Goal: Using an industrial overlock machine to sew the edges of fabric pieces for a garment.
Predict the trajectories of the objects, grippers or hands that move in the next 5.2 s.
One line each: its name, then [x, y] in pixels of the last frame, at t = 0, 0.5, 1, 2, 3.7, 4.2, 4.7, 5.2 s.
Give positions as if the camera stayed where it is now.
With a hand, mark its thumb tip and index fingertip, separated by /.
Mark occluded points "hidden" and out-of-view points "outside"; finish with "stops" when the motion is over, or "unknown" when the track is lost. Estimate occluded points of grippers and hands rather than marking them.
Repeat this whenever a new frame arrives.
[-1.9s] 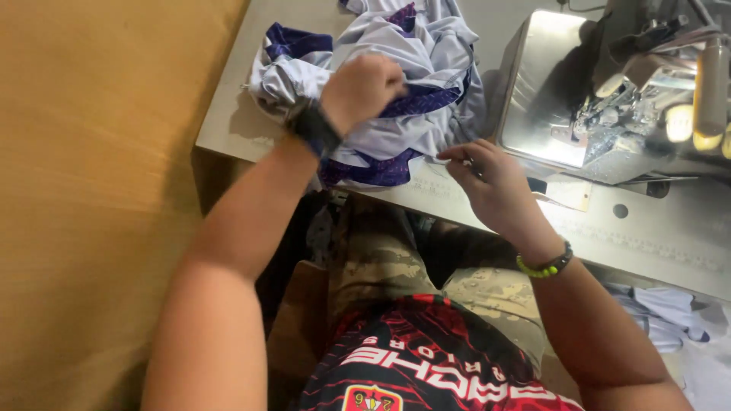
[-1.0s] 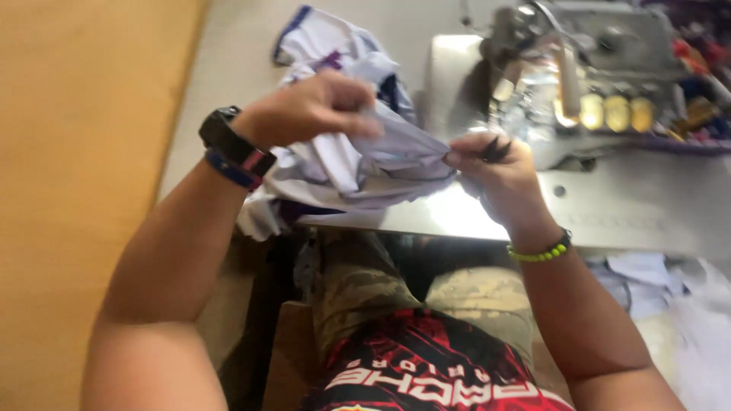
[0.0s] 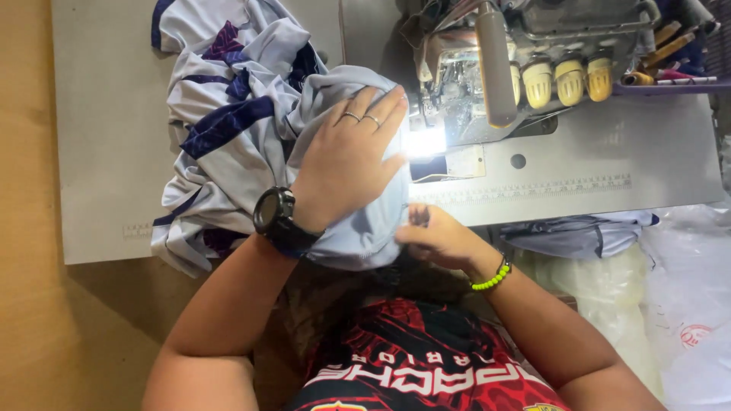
light gray jersey with purple trim: [308, 171] [310, 161] [318, 157] [311, 169] [282, 154] [316, 170] [305, 171] [308, 169]
bunched light gray and navy jersey: hidden hidden hidden hidden hidden [204, 127] [78, 120] [78, 120]
blue-handled thread snips: [455, 200] [466, 213] [461, 204] [463, 215] [395, 189] [432, 208] [446, 228] [468, 259]
left hand: [407, 153]/[405, 104] [428, 152]/[418, 85] [420, 191]/[388, 160] [422, 156]/[424, 144] unknown
right hand: [393, 229]/[398, 230] [432, 217]/[438, 227] [425, 205]/[437, 215] [433, 214]/[432, 220] [364, 197]/[387, 207] [405, 206]/[409, 205] [414, 228]/[421, 238] [438, 269]/[446, 273]

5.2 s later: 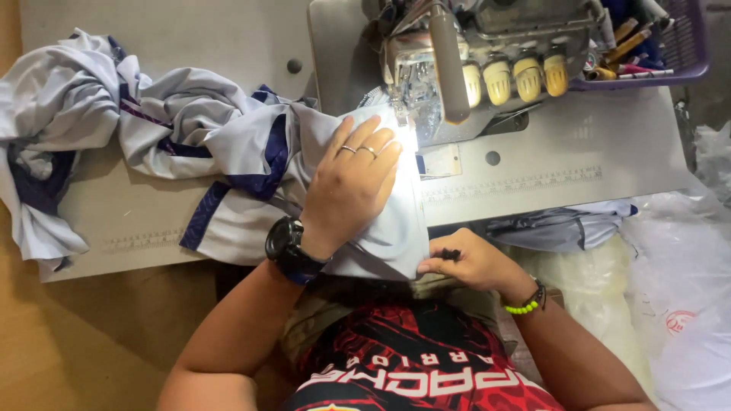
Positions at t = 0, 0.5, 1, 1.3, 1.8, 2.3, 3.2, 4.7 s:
light gray jersey with purple trim: [286, 171] [282, 165] [293, 147] [303, 181] [276, 149] [271, 138] [261, 152] [261, 140]
blue-handled thread snips: [449, 253] [439, 230] [436, 197] [443, 187] [445, 216] [437, 185] [437, 208] [440, 172]
left hand: [396, 159]/[400, 144] [380, 120]/[379, 104] [359, 228]/[295, 135] [243, 195]/[249, 180] [399, 161]/[399, 151] [302, 221]/[280, 147] [387, 146]/[393, 132] [397, 156]/[385, 95]
right hand: [420, 265]/[428, 268] [412, 235]/[420, 243] [400, 197]/[397, 199] [407, 192]/[409, 197] [414, 226]/[417, 228] [402, 188]/[403, 196] [408, 214]/[413, 220] [399, 169]/[398, 167]

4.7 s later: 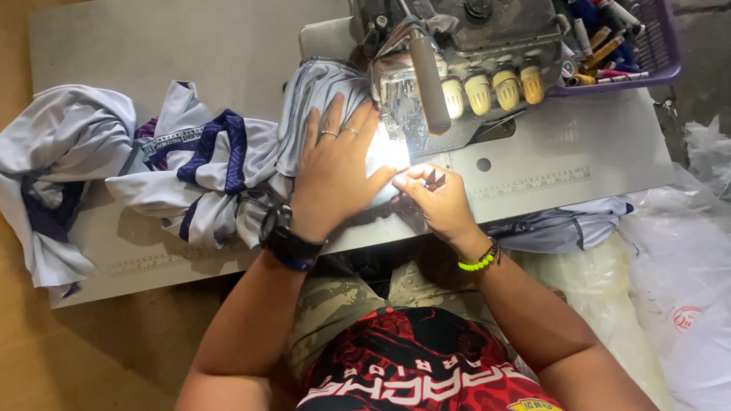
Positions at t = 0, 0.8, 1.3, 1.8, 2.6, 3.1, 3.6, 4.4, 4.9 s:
light gray jersey with purple trim: [263, 160] [243, 166] [222, 175] [89, 52] [199, 182] [195, 206] [222, 197] [232, 192] [208, 199]
blue-handled thread snips: [434, 180] [414, 160] [393, 174] [324, 213] [473, 201] [263, 229] [314, 229] [414, 229] [423, 239]
left hand: [392, 168]/[377, 111] [363, 120]/[326, 72] [307, 149]/[284, 144] outside [381, 293]/[383, 280] [90, 202]/[78, 185] [213, 246]/[207, 242] [275, 266]/[274, 263] [65, 239]/[67, 223]
right hand: [395, 180]/[394, 178] [412, 175]/[423, 160] [389, 186]/[412, 187] [328, 218]/[309, 209] [448, 183]/[428, 195] [237, 238]/[241, 231] [306, 234]/[303, 233] [381, 243]/[391, 235] [261, 271]/[270, 264]

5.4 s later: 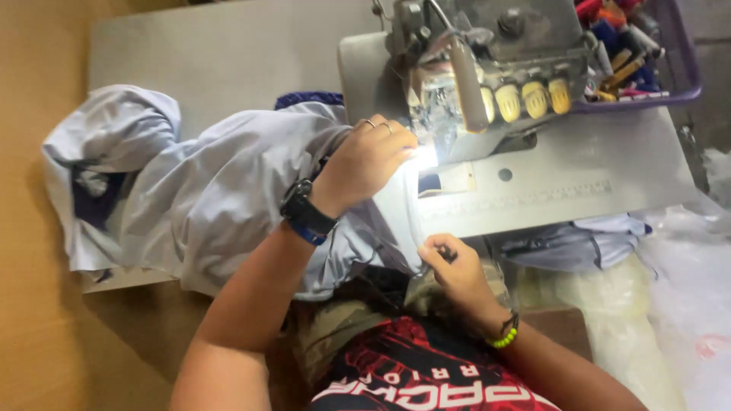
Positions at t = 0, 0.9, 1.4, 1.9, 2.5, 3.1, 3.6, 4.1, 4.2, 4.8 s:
light gray jersey with purple trim: [263, 200] [274, 180] [279, 185] [279, 191] [280, 205] [292, 184] [282, 180] [269, 193] [272, 189] [266, 190]
left hand: [413, 151]/[413, 147] [419, 153]/[412, 134] [423, 153]/[408, 127] [405, 247]/[398, 244] [370, 201]/[371, 191] [417, 176]/[422, 177] [390, 120]/[392, 128] [347, 156]/[351, 136] [357, 188]/[345, 153] [313, 157]/[309, 145]
right hand: [421, 248]/[424, 250] [437, 210]/[424, 208] [438, 194]/[424, 195] [432, 186]/[421, 185] [430, 299]/[439, 289] [451, 285]/[448, 284] [429, 224]/[424, 221] [429, 190]/[416, 184] [431, 182]/[419, 176] [424, 167]/[426, 163]

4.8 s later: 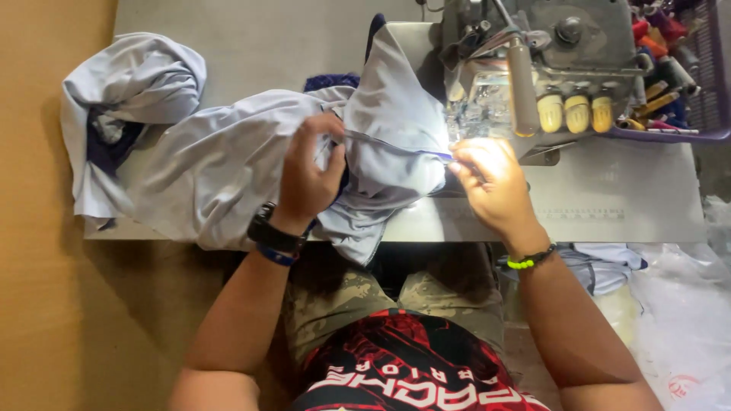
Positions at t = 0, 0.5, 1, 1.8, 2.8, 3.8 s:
light gray jersey with purple trim: [291, 160] [286, 163] [285, 183] [294, 170] [292, 161] [284, 174]
left hand: [343, 135]/[342, 122] [348, 174]/[342, 170] [384, 224]/[368, 227] [438, 177]/[450, 173] [387, 186]/[372, 146] [407, 226]/[399, 175]
right hand: [451, 163]/[453, 159] [444, 161]/[448, 155] [415, 188]/[413, 190] [450, 243]/[447, 242] [449, 177]/[448, 175] [428, 238]/[421, 232]

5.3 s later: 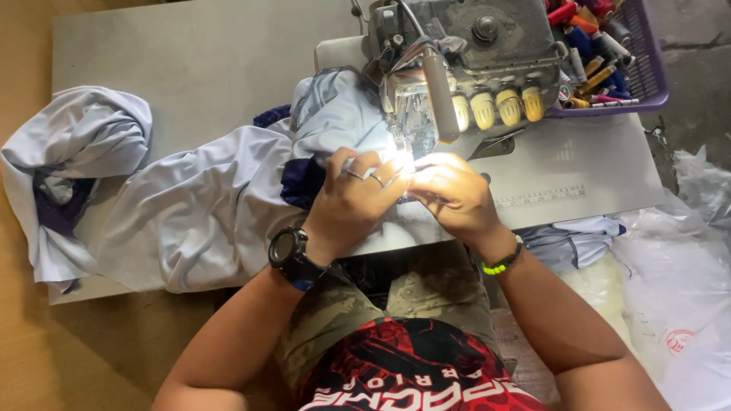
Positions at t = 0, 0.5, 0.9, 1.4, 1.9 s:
light gray jersey with purple trim: [251, 194] [245, 192] [242, 198] [228, 205] [230, 191]
blue-handled thread snips: hidden hidden [464, 194] [395, 148] [441, 203]
left hand: [393, 179]/[399, 183] [367, 147]/[385, 151] [369, 135]/[373, 117] [370, 155]/[343, 122] [327, 179]/[300, 147]
right hand: [404, 187]/[407, 187] [411, 175]/[412, 164] [449, 195]/[449, 174] [400, 165]/[406, 155] [416, 210]/[447, 214]

